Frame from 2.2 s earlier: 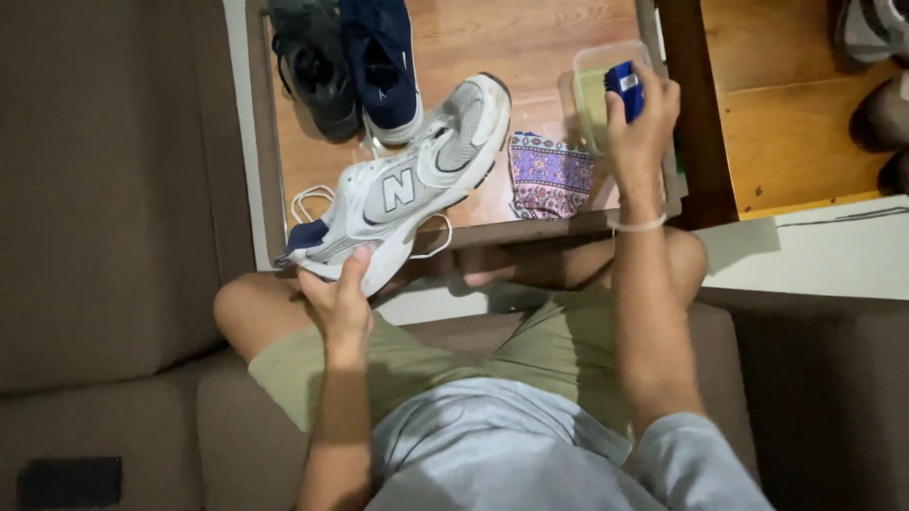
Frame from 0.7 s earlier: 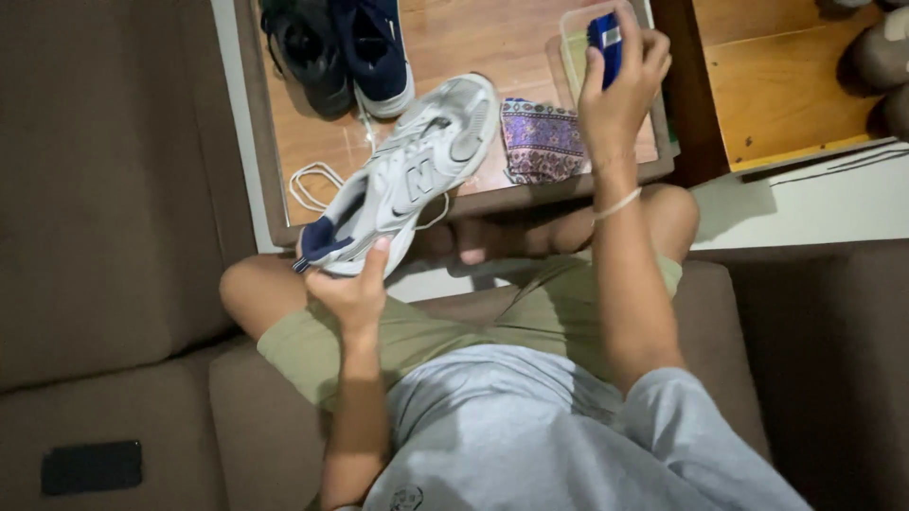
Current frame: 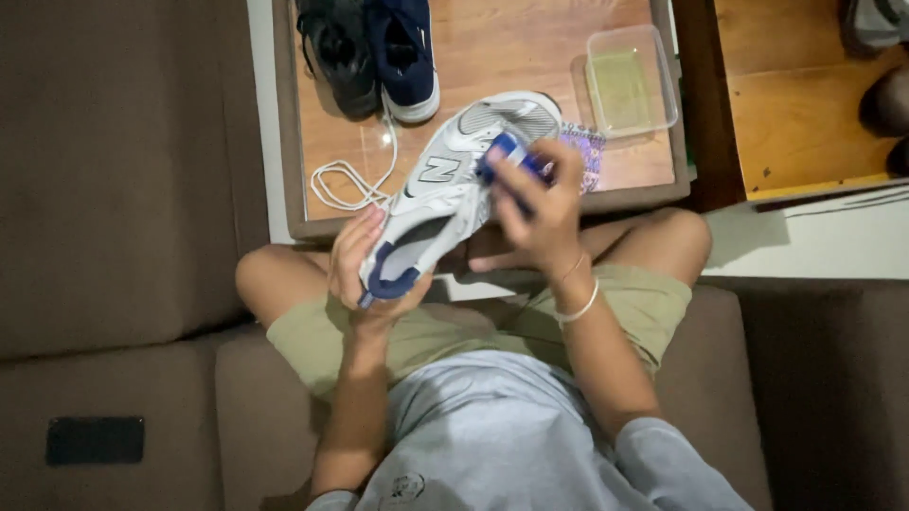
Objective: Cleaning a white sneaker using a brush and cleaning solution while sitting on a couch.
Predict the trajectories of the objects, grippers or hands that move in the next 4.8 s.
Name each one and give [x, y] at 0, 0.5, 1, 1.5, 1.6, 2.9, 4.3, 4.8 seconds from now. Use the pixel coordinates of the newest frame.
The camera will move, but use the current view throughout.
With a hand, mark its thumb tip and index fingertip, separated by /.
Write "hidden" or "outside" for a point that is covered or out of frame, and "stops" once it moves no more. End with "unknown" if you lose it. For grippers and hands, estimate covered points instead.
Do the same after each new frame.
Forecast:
white New Balance sneaker: [447, 187] [462, 275] [464, 255] [470, 229] [466, 204] [479, 196] [441, 185] [420, 171]
blue cleaning brush: [511, 163] [502, 189] [599, 160] [608, 180] [543, 223] [485, 277] [619, 101] [635, 64]
left hand: [442, 259]/[383, 234] [442, 307]/[442, 309] [395, 340]/[385, 316] [447, 306]/[378, 291] [439, 288]/[379, 278] [446, 278]/[403, 269] [408, 250]/[359, 229] [389, 237]/[340, 223]
right hand: [498, 188]/[495, 156] [486, 209]/[469, 182] [592, 161]/[604, 122] [590, 184]/[615, 150] [528, 231]/[536, 208] [458, 294]/[453, 286] [610, 109]/[632, 63] [623, 68]/[637, 50]

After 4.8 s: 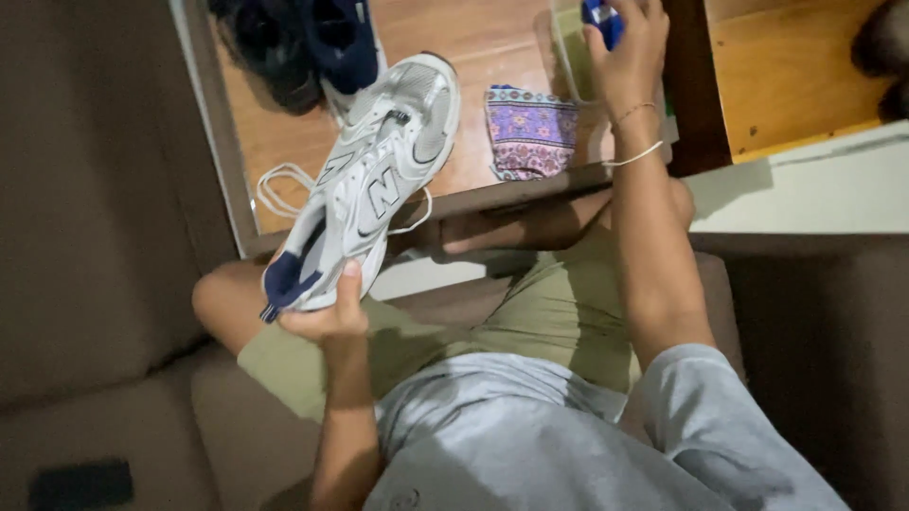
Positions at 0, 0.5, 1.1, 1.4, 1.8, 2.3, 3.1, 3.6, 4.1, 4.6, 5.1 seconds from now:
white New Balance sneaker: [369, 182] [398, 145] [406, 250] [410, 283] [419, 288] [426, 250] [440, 229] [436, 208] [427, 208] [421, 197] [405, 178]
blue cleaning brush: [602, 20] [603, 55] [521, 157] [463, 164] [462, 160] [517, 217] [546, 228] [502, 242] [482, 230] [438, 247] [631, 10]
left hand: [345, 264]/[288, 253] [369, 240]/[292, 222] [393, 347]/[338, 318] [375, 347]/[369, 343] [367, 344]/[376, 355] [403, 333]/[334, 323] [409, 308]/[351, 295] [408, 279]/[351, 263] [406, 268]/[363, 256] [387, 242]/[364, 232] [385, 242]/[364, 238]
right hand: [589, 25]/[603, 3] [593, 28]/[599, 11] [512, 158]/[516, 124] [459, 178]/[425, 153] [457, 173]/[430, 146] [500, 219]/[509, 193] [525, 228]/[547, 202] [483, 251]/[497, 230] [466, 237]/[470, 221] [434, 270]/[422, 237] [619, 29]/outside

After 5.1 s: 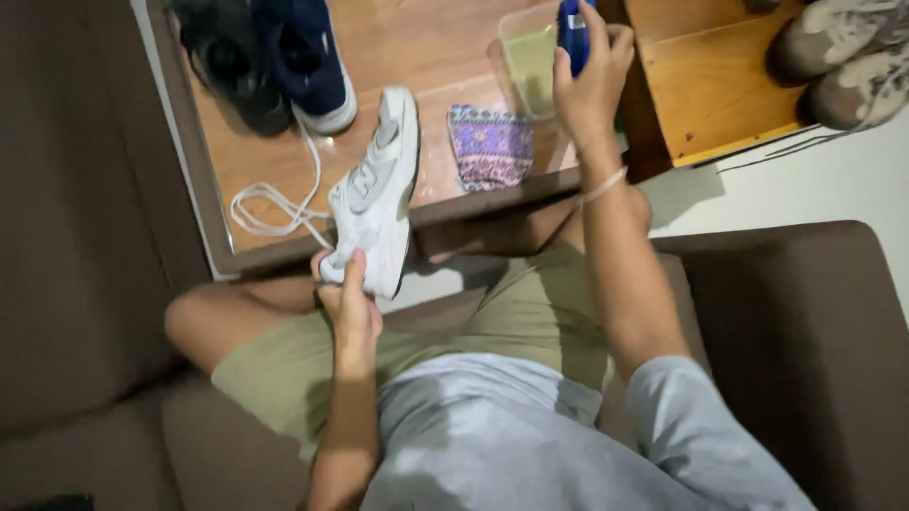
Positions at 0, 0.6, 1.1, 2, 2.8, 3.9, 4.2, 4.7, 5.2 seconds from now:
white New Balance sneaker: [375, 192] [384, 169] [379, 171] [397, 210] [403, 244] [383, 201] [406, 208] [405, 170] [465, 165]
blue cleaning brush: [572, 35] [430, 206] [413, 241] [466, 183] [488, 189] [418, 264] [442, 279] [490, 206] [523, 187]
left hand: [356, 253]/[336, 250] [375, 228]/[372, 228] [358, 254]/[354, 269] [376, 311]/[345, 332] [378, 339]/[357, 355] [382, 287]/[358, 289] [387, 268]/[385, 265] [448, 207]/[423, 187] [456, 135]/[441, 101]
right hand: [564, 52]/[583, 4] [427, 228]/[409, 195] [417, 270]/[386, 242] [465, 205]/[436, 173] [482, 209]/[470, 169] [416, 281]/[405, 252] [438, 293]/[429, 261] [483, 216]/[485, 182] [500, 205]/[524, 165]

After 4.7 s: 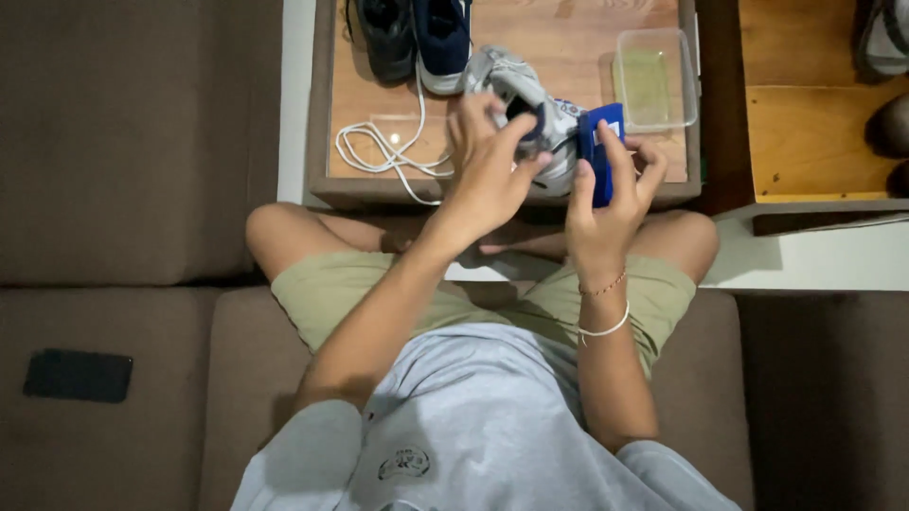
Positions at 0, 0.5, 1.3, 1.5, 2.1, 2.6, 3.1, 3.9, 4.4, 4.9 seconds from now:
white New Balance sneaker: [523, 114] [591, 103] [519, 73] [486, 63] [443, 118] [433, 146] [433, 170] [484, 174] [495, 172] [500, 176]
blue cleaning brush: [601, 149] [648, 123] [572, 123] [552, 151] [549, 144] [530, 153] [515, 152] [530, 151] [567, 146] [580, 157]
left hand: [550, 156]/[533, 133] [597, 68]/[587, 42] [490, 68]/[486, 65] [448, 50]/[441, 49] [384, 114]/[379, 116] [390, 151]/[347, 122] [431, 166]/[380, 166] [450, 197]/[434, 198] [455, 205]/[445, 202] [456, 211]/[447, 208]
right hand: [590, 159]/[604, 125] [616, 143]/[659, 95] [558, 144]/[578, 97] [534, 170]/[557, 132] [536, 153]/[560, 119] [525, 163]/[544, 129] [506, 164]/[517, 128] [515, 181]/[509, 143] [548, 160]/[552, 124] [557, 169]/[566, 135]

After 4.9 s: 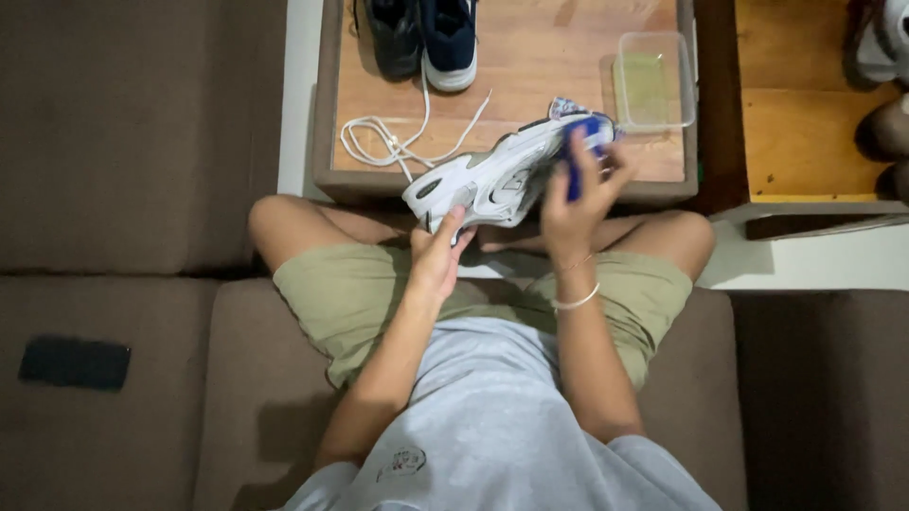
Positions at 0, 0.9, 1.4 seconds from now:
blue cleaning brush: [585, 153] [548, 171] [494, 194]
right hand: [562, 165]/[572, 131] [532, 191]/[532, 160] [490, 209]/[472, 193]

